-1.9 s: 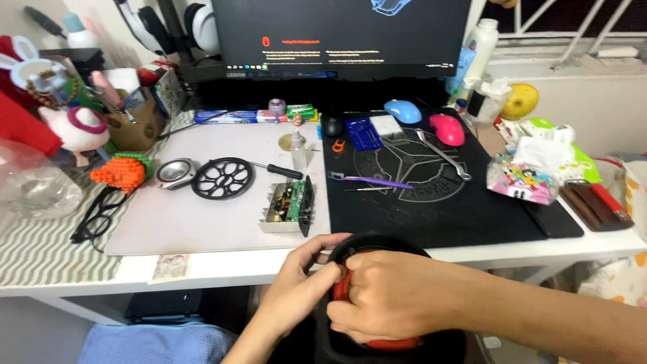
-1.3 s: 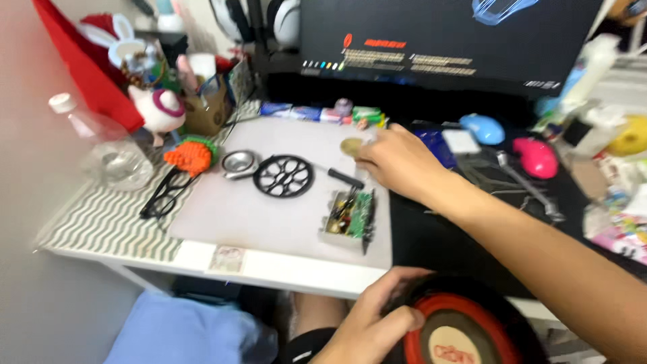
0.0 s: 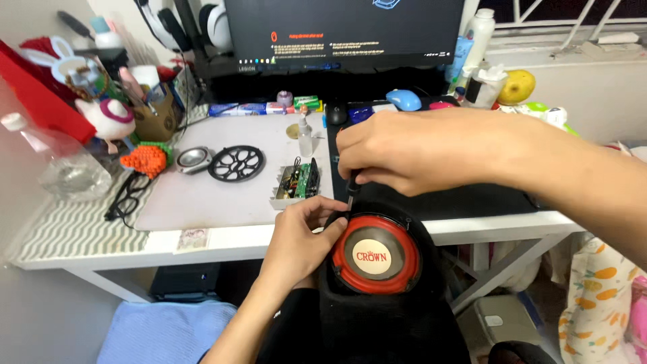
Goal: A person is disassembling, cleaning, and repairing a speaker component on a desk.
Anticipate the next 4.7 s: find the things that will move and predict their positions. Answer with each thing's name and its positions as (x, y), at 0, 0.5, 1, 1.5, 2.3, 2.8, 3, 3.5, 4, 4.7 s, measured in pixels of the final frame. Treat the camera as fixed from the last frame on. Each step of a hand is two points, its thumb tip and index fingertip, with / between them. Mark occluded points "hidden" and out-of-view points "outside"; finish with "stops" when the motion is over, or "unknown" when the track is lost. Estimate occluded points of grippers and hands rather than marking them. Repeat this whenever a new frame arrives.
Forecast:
black-handled screwdriver: (353, 184) (353, 187) (349, 188) (353, 193) (353, 189) (350, 191) (348, 194) stops
left hand: (345, 219)/(350, 211) (348, 221)/(348, 214) (348, 221)/(348, 212) (346, 226)/(347, 212) (345, 234)/(345, 211) (343, 233)/(344, 210) (342, 233)/(346, 212) (340, 234)/(345, 213) (342, 234)/(343, 210) (346, 233)/(344, 210)
right hand: (362, 180)/(372, 183) (362, 185)/(376, 185) (358, 192)/(369, 187) (338, 186)/(335, 169) (355, 178)/(333, 170) (327, 182)/(340, 173) (342, 185)/(333, 188) (321, 189)/(354, 171) (346, 189)/(336, 185) (348, 195)/(343, 195)

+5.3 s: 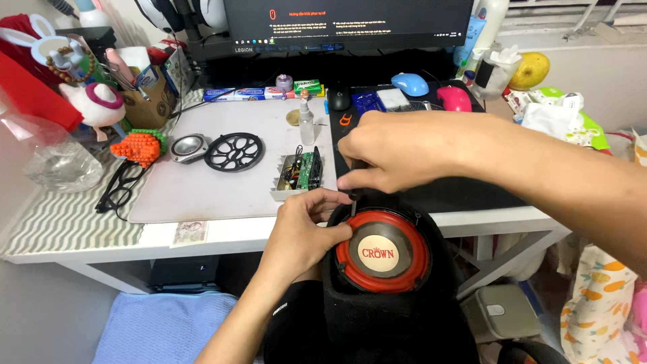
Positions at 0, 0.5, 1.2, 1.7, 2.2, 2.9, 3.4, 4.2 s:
black-handled screwdriver: (355, 193) (356, 194) (452, 179) (450, 181) (444, 201) (433, 188) (427, 197) (415, 200)
left hand: (349, 230)/(348, 204) (352, 230)/(350, 204) (409, 223)/(430, 205) (425, 220)/(426, 219) (429, 222)/(426, 219) (416, 220)/(416, 220) (415, 221)/(418, 220) (404, 222)/(406, 220)
right hand: (341, 180)/(375, 179) (339, 179)/(370, 178) (459, 179)/(457, 172) (456, 186)/(453, 181) (428, 187)/(482, 173) (439, 182)/(414, 187) (434, 180)/(440, 190) (396, 195)/(440, 169)

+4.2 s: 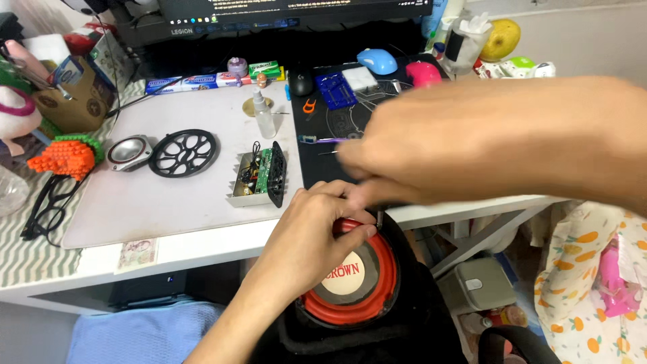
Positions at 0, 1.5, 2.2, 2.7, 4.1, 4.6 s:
black-handled screwdriver: (380, 212) (394, 199) (399, 212) hidden hidden (437, 258)
black speaker box with red Crown woofer: (343, 272) (353, 270) (354, 269) (359, 272) (368, 270) (370, 277)
left hand: (372, 232)/(375, 229) (376, 241)/(388, 228) (378, 245)/(388, 220) (380, 246)/(401, 227) (390, 255)/(391, 228) (407, 324)/(412, 313)
right hand: (358, 207)/(408, 173) (442, 177)/(407, 194) (443, 178)/(430, 189) (386, 203)/(393, 193) (406, 222)/(472, 201) (459, 251)/(462, 261)

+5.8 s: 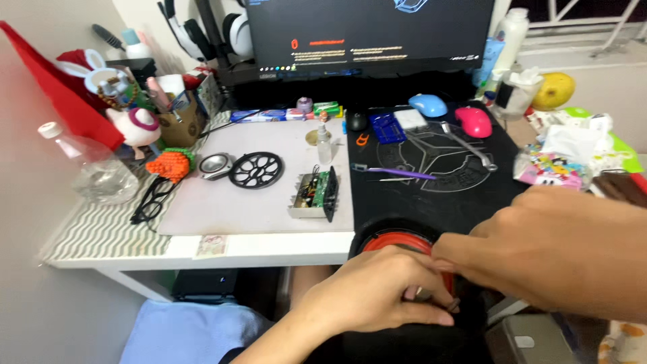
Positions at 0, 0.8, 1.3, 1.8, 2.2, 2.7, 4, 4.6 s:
black speaker box with red Crown woofer: (406, 285) (401, 280) (402, 281) (397, 282) (400, 282) (401, 281) (412, 275) (412, 273)
left hand: (449, 322)/(450, 313) (445, 313)/(442, 310) (439, 321)/(427, 307) (434, 319)/(438, 318) (434, 316)/(437, 313) (437, 317)/(435, 314) (446, 297)/(462, 289) (484, 308)/(460, 296)
right hand: (498, 262)/(486, 265) (510, 330)/(457, 295) (445, 295)/(510, 252) (455, 257)/(485, 248) (460, 274)/(509, 255) (490, 272)/(495, 283) (545, 269)/(519, 280) (592, 263)/(500, 281)

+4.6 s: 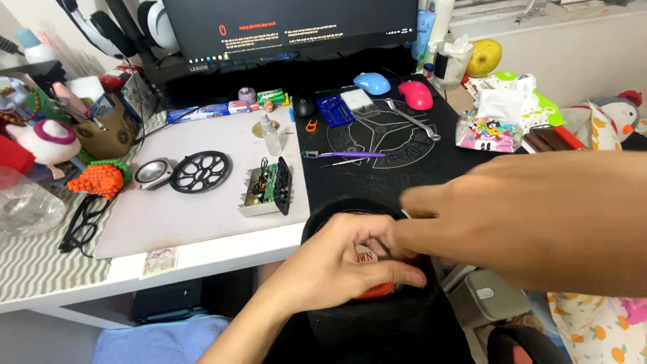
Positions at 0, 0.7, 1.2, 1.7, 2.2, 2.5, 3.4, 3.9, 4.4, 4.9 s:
black-handled screwdriver: hidden hidden hidden (377, 235) (306, 252) (307, 257) (296, 252) (290, 249) hidden hidden
black speaker box with red Crown woofer: (359, 257) (364, 260) (363, 260) (363, 260) (353, 265) (349, 267) (335, 283) stops
left hand: (425, 281)/(401, 273) (423, 272)/(449, 253) (422, 258)/(436, 198) (331, 212)/(355, 201) (306, 268)/(311, 254) (304, 269)/(311, 259) (321, 297)/(309, 220) (291, 255)/(304, 248) (312, 286)/(295, 247) (306, 316)/(296, 218)
right hand: (516, 220)/(441, 250) (481, 239)/(431, 258) (407, 264)/(471, 247) (394, 235)/(378, 229) (328, 243)/(318, 264) (331, 247)/(321, 269) (294, 267)/(361, 235) (288, 294)/(314, 236) (268, 284)/(350, 243) (335, 269)/(349, 275)

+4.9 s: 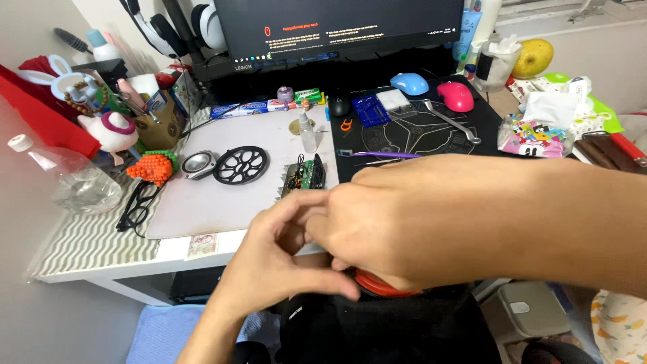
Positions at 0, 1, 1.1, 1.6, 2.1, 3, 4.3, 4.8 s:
black-handled screwdriver: hidden hidden hidden hidden (345, 250) (374, 187) (428, 172) hidden
round black speaker grille: (241, 165) (241, 165) (241, 165) (241, 165) (241, 165) (241, 165) (225, 123) (389, 225)
left hand: (352, 296)/(345, 204) (359, 266)/(344, 250) (339, 254)/(346, 253) (361, 290)/(334, 245) (343, 255)/(353, 242) (261, 219)/(266, 204) (184, 131)/(188, 136) (328, 235)/(332, 233)
right hand: (380, 256)/(395, 261) (316, 274)/(377, 230) (318, 291)/(397, 222) (331, 270)/(340, 220) (407, 215)/(358, 240) (414, 166)/(404, 161) (488, 164)/(486, 164) (412, 295)/(397, 170)

